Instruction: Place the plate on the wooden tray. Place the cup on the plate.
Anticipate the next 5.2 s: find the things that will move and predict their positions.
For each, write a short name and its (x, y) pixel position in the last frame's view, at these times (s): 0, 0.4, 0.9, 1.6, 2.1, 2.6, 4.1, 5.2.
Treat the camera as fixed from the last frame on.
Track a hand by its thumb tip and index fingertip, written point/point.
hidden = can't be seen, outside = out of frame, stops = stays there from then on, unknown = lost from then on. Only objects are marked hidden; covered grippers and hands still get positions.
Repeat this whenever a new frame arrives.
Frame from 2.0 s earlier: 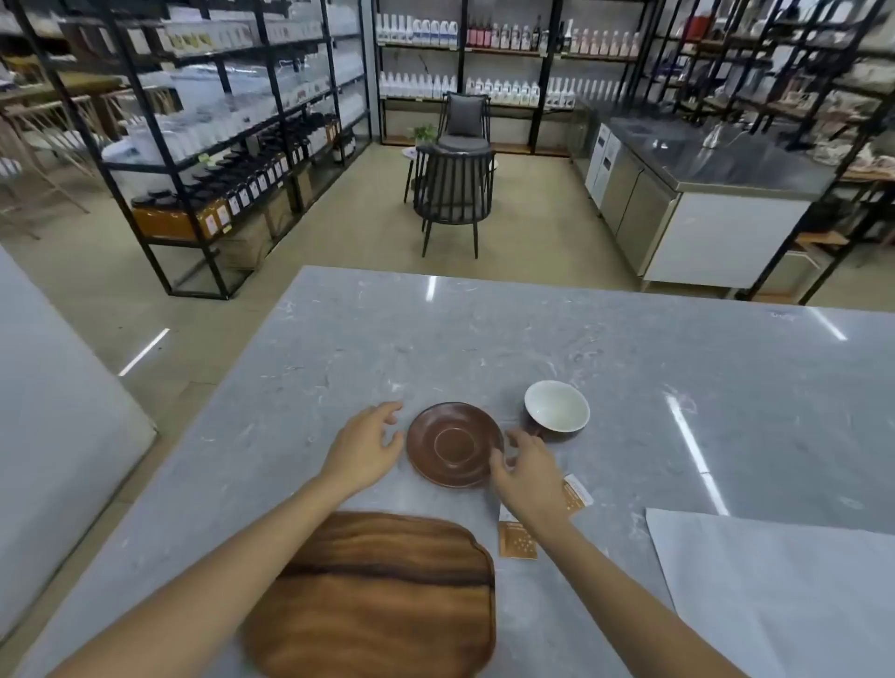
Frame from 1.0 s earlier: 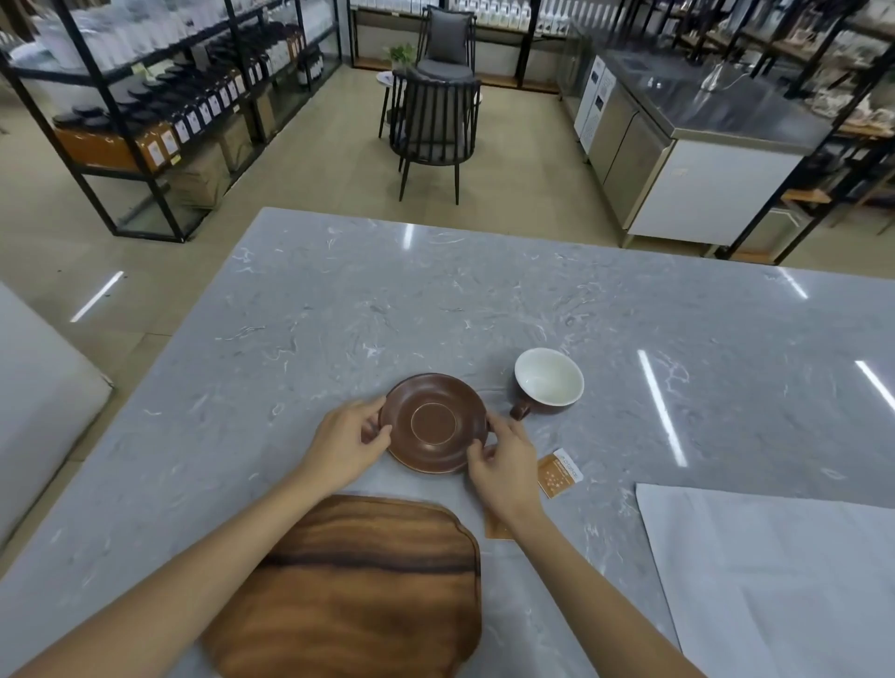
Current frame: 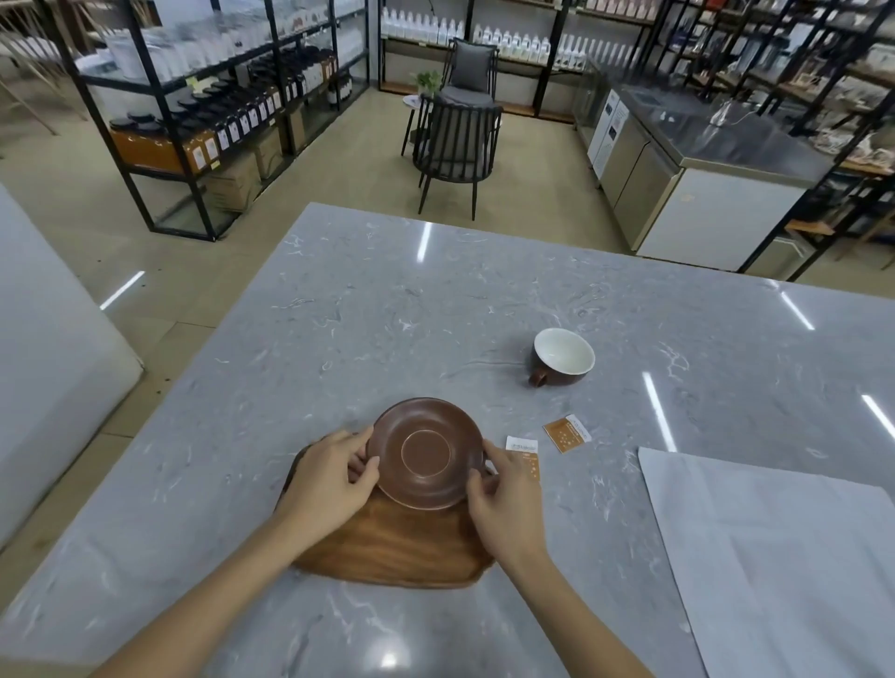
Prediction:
brown saucer plate: (425, 453) (412, 492) (408, 499) (406, 498) (409, 516) stops
brown cup with white interior: (562, 356) (562, 356) (562, 356) (562, 356) (562, 356) (562, 356) (548, 354) (451, 420)
left hand: (376, 459)/(380, 423) (360, 503)/(356, 458) (364, 525)/(347, 472) (357, 532)/(345, 482) (364, 461)/(360, 435) (493, 352)/(497, 335) (537, 369)/(535, 334) (451, 456)/(440, 383)
right hand: (475, 473)/(467, 439) (462, 516)/(467, 480) (452, 531)/(467, 489) (452, 529)/(466, 487) (495, 488)/(492, 469) (556, 423)/(549, 410) (542, 388)/(532, 388) (459, 477)/(460, 504)

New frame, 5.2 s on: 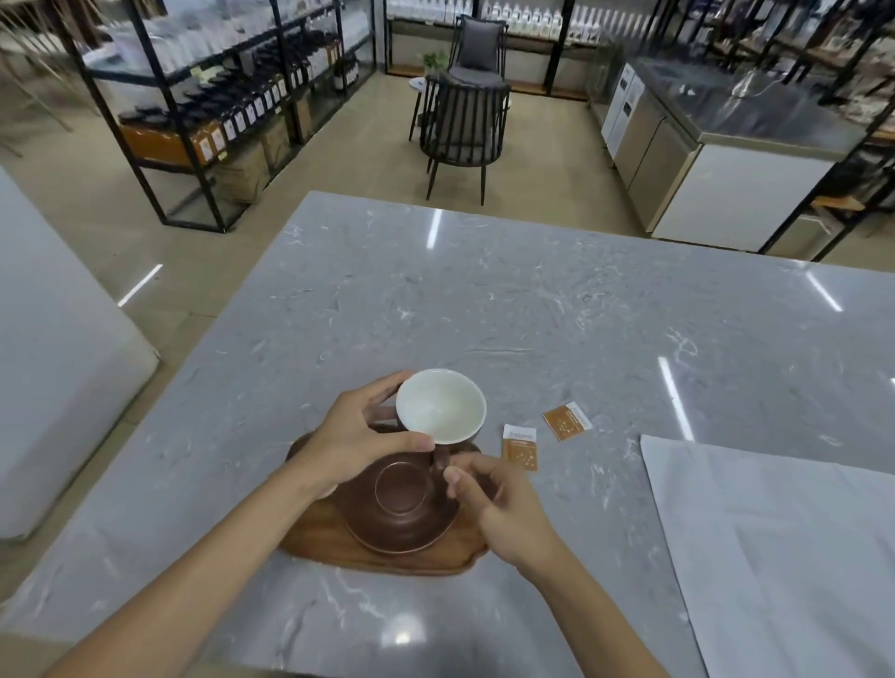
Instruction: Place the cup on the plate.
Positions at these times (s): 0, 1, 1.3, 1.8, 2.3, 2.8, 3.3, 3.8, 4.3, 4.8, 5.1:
brown cup with white interior: (441, 410) (398, 478) stops
left hand: (438, 446)/(429, 373) (384, 526)/(382, 435) (382, 528)/(378, 435) (380, 526)/(372, 437) (381, 520)/(372, 438) (380, 521)/(369, 434) (381, 519)/(369, 438) (381, 523)/(369, 438) (382, 521)/(368, 434) (380, 518)/(371, 439) (380, 523)/(372, 440)
right hand: (448, 468)/(448, 495) (400, 545)/(391, 574) (397, 544)/(388, 575) (417, 514)/(436, 451) (423, 508)/(437, 448) (418, 509)/(436, 450) (419, 508)/(431, 452) (413, 506)/(420, 449) (414, 506)/(421, 449) (417, 510)/(431, 454) (415, 508)/(432, 454)

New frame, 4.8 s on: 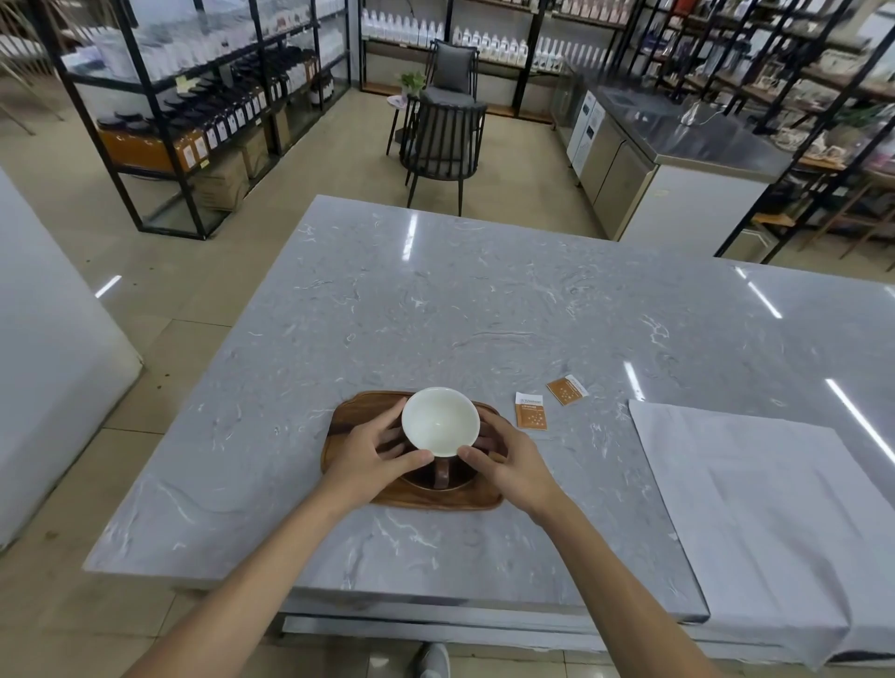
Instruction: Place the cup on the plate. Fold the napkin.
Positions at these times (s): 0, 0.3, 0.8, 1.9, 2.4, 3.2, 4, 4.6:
white napkin: (766, 517) (766, 517) (766, 517) (766, 517) (766, 517) (748, 513) (767, 507) (824, 393)
left hand: (430, 458)/(414, 396) (430, 461)/(415, 397) (440, 426)/(454, 384) (724, 652)/(756, 578) (704, 669)/(733, 611) (796, 572)/(805, 577) (838, 579)/(857, 572) outside
right hand: (460, 450)/(466, 407) (459, 448)/(467, 406) (533, 467)/(533, 438) (780, 658)/(775, 583) (783, 663)/(778, 586) outside outside outside

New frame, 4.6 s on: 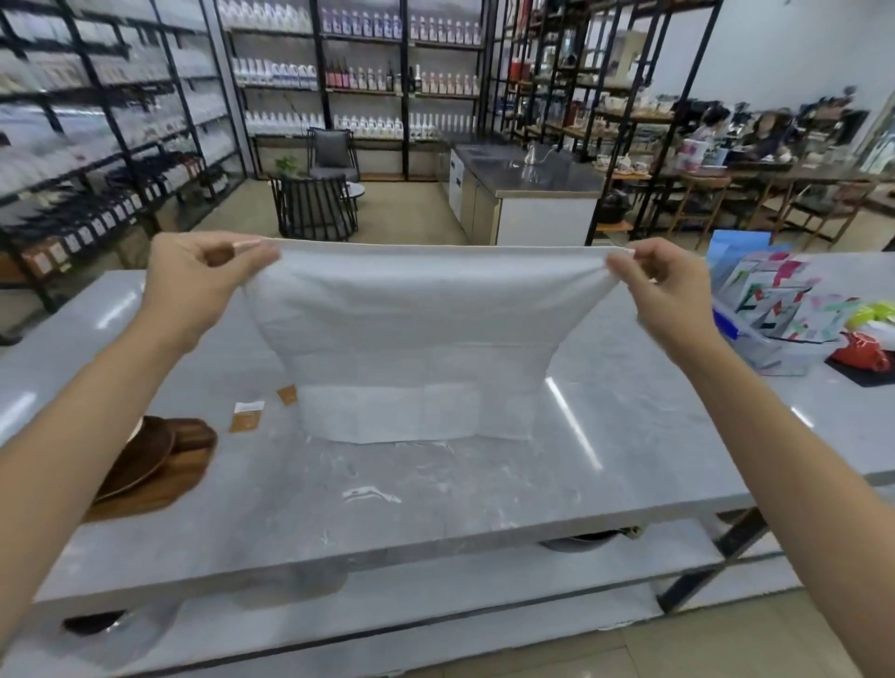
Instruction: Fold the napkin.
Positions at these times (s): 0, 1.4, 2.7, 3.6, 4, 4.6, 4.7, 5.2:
white napkin: (427, 340) (430, 300) (437, 453) (428, 490) (425, 488) (423, 473) stops
left hand: (273, 247)/(269, 236) (279, 206)/(283, 204) (298, 398)/(299, 395) (313, 435)/(316, 420) (316, 422)/(316, 426) (347, 427)/(345, 414) (382, 443)/(379, 427) (348, 463)/(333, 437)
right hand: (614, 250)/(613, 254) (584, 191)/(579, 199) (571, 386)/(570, 388) (529, 417)/(533, 412) (524, 413)/(526, 406) (477, 434)/(482, 410) (462, 442)/(463, 418) (504, 451)/(505, 423)

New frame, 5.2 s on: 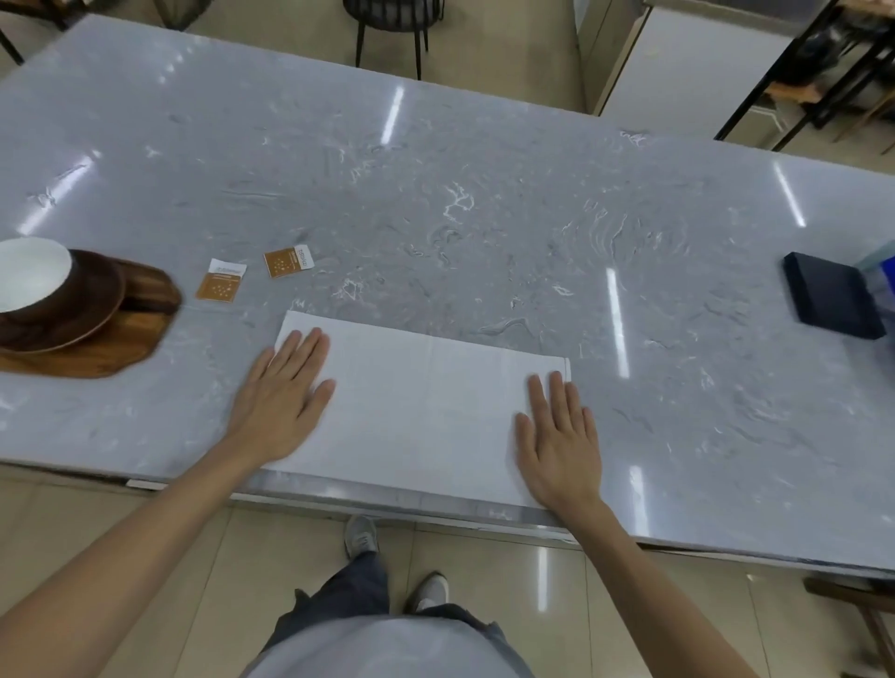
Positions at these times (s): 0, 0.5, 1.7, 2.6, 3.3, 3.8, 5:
white napkin: (422, 410) (428, 418) (438, 392) (398, 397) (419, 383) stops
left hand: (327, 382)/(319, 339) (415, 441)/(393, 393) (384, 554)/(424, 508) (337, 394)/(325, 423) (360, 308)/(361, 320) (357, 307)/(357, 317) (381, 385)/(370, 337)
right hand: (527, 418)/(541, 379) (570, 425)/(553, 397) (505, 520)/(502, 504) (534, 434)/(533, 430) (493, 324)/(501, 317) (492, 321)/(493, 325) (456, 383)/(474, 343)

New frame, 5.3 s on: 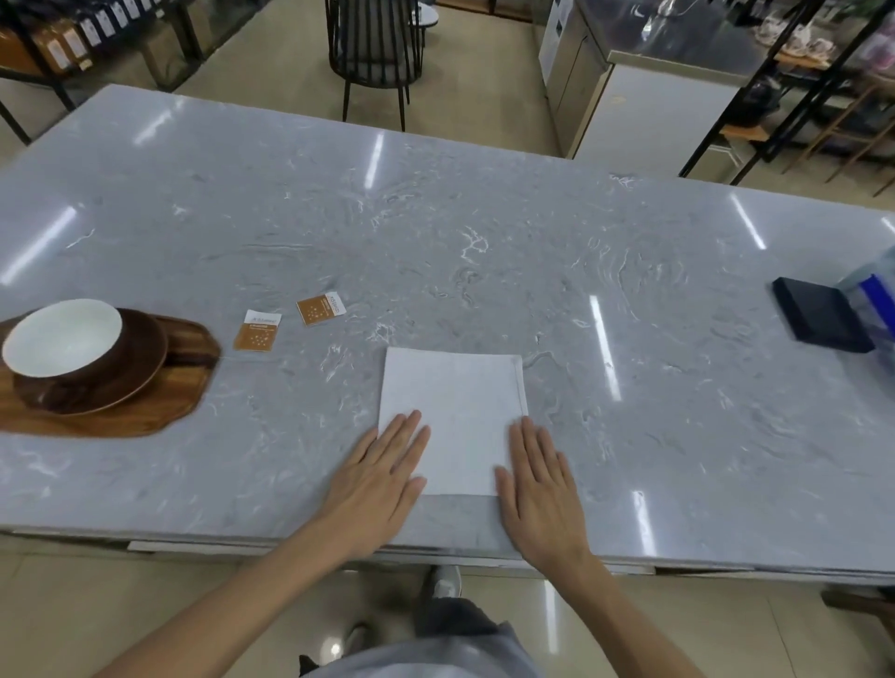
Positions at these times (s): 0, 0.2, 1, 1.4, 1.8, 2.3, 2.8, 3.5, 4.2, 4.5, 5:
white napkin: (453, 421) (453, 421) (470, 476) (476, 421) (465, 391) (449, 435) (418, 437) (425, 491) (424, 476) stops
left hand: (419, 475)/(420, 424) (404, 521)/(404, 461) (378, 469)/(390, 461) (376, 354)/(376, 366) (335, 345)/(338, 348) (355, 407)/(349, 404) (318, 476)/(334, 453) (340, 499)/(346, 494) (361, 432)/(351, 429) (413, 452)/(417, 411) (407, 459)/(408, 409)
right hand: (506, 471)/(521, 426) (512, 522)/(520, 470) (575, 487)/(574, 478) (605, 381)/(606, 378) (627, 369)/(627, 355) (464, 333)/(472, 321) (375, 564)/(395, 502) (512, 524)/(506, 518) (501, 458)/(521, 445) (457, 466)/(479, 423) (463, 476)/(483, 430)

